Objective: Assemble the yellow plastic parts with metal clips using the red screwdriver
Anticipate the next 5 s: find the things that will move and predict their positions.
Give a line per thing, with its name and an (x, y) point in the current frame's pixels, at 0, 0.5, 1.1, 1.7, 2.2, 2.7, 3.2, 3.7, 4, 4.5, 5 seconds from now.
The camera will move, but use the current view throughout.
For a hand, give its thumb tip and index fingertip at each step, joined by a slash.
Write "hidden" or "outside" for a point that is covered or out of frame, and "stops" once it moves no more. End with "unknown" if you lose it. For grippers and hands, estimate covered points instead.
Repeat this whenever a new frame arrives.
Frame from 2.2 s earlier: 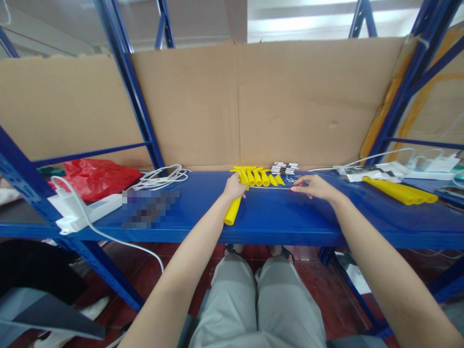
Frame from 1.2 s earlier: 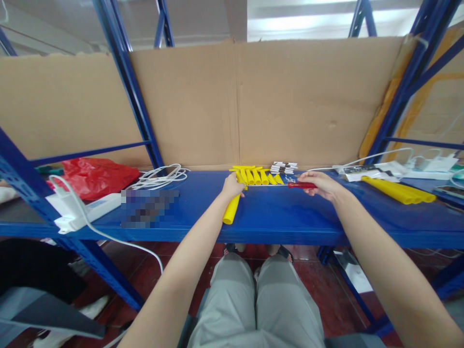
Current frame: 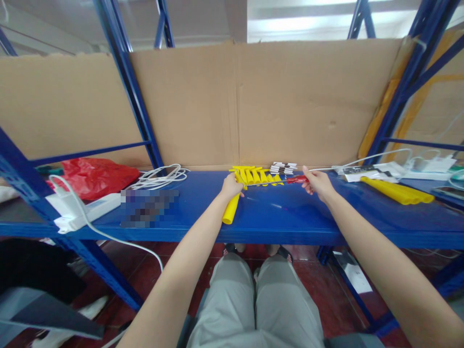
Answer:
right hand: (298, 164)/(304, 177) (296, 166)/(302, 174) (297, 164)/(301, 171) (297, 166)/(302, 171) (292, 171)/(300, 174) (292, 173)/(300, 172) (296, 166)/(299, 174) (297, 167)/(297, 172) (300, 165)/(295, 171) (297, 167)/(302, 175) (294, 170)/(299, 174)

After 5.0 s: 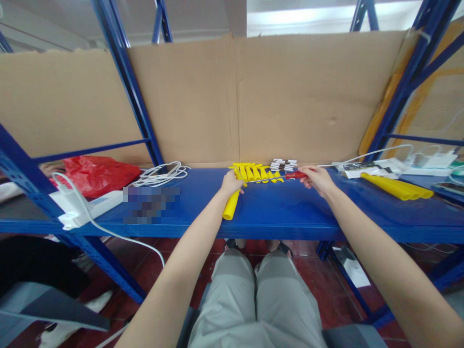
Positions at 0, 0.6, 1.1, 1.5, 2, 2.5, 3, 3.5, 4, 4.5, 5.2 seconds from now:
right hand: (294, 166)/(299, 171) (292, 171)/(298, 173) (297, 164)/(300, 174) (301, 162)/(302, 172) (300, 164)/(299, 166) (301, 162)/(303, 168) (296, 165)/(300, 173) (299, 163)/(304, 176) (299, 161)/(301, 170) (304, 159)/(303, 169) (301, 164)/(302, 170)

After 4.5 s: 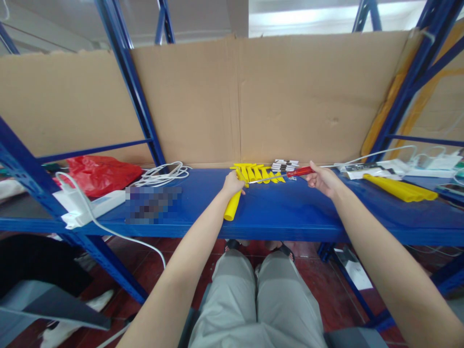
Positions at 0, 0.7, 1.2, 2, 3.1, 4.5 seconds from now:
right hand: (306, 160)/(305, 170) (303, 165)/(304, 170) (300, 168)/(302, 174) (302, 162)/(305, 169) (303, 163)/(302, 170) unknown

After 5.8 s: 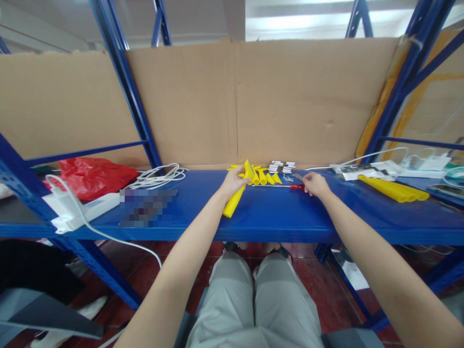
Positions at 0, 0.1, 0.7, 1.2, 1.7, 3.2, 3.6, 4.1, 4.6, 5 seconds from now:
left hand: (251, 181)/(251, 168) (249, 177)/(250, 164) (250, 183)/(261, 181) (252, 189)/(264, 188) stops
right hand: (304, 181)/(300, 181) (303, 181)/(300, 182) (299, 181)/(296, 184) (296, 177)/(294, 179) (291, 179)/(288, 181) (281, 175)/(284, 178) (265, 179)/(268, 181) (262, 185)/(264, 187) stops

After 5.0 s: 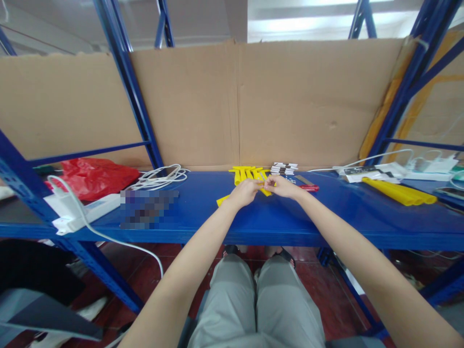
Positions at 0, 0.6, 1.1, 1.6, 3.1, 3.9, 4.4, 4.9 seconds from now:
yellow plastic handle: (243, 193) (243, 194) (243, 194) (244, 194) (250, 200) stops
left hand: (256, 189)/(269, 189) (256, 190)/(269, 190) (256, 189)/(266, 189) (255, 188)/(268, 185) (266, 194)/(264, 178) stops
right hand: (265, 187)/(267, 189) (265, 188)/(267, 190) (266, 183)/(268, 182) (265, 184)/(265, 179) (299, 183)/(291, 182) (294, 184)/(292, 186) (295, 185)/(293, 186) (282, 177)/(280, 180)

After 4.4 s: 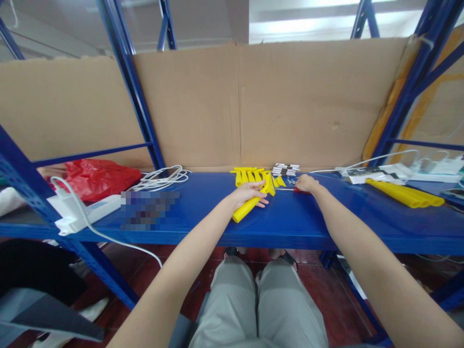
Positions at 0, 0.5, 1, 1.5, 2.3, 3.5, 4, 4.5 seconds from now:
yellow plastic handle: (251, 202) (250, 201) (252, 201) (250, 201) (249, 201) (242, 195) stops
left hand: (267, 197)/(266, 180) (266, 197)/(266, 179) (266, 194)/(266, 178) (264, 194)/(266, 180) (264, 196)/(266, 181) (254, 184)/(249, 168) (253, 184)/(246, 167) (252, 186)/(245, 171)
right hand: (297, 186)/(295, 187) (284, 178)/(282, 181) (268, 179)/(271, 181) (268, 180)/(272, 179) (265, 183)/(270, 181) (291, 174)/(292, 175) (303, 184)/(303, 187) (297, 191)/(298, 190)

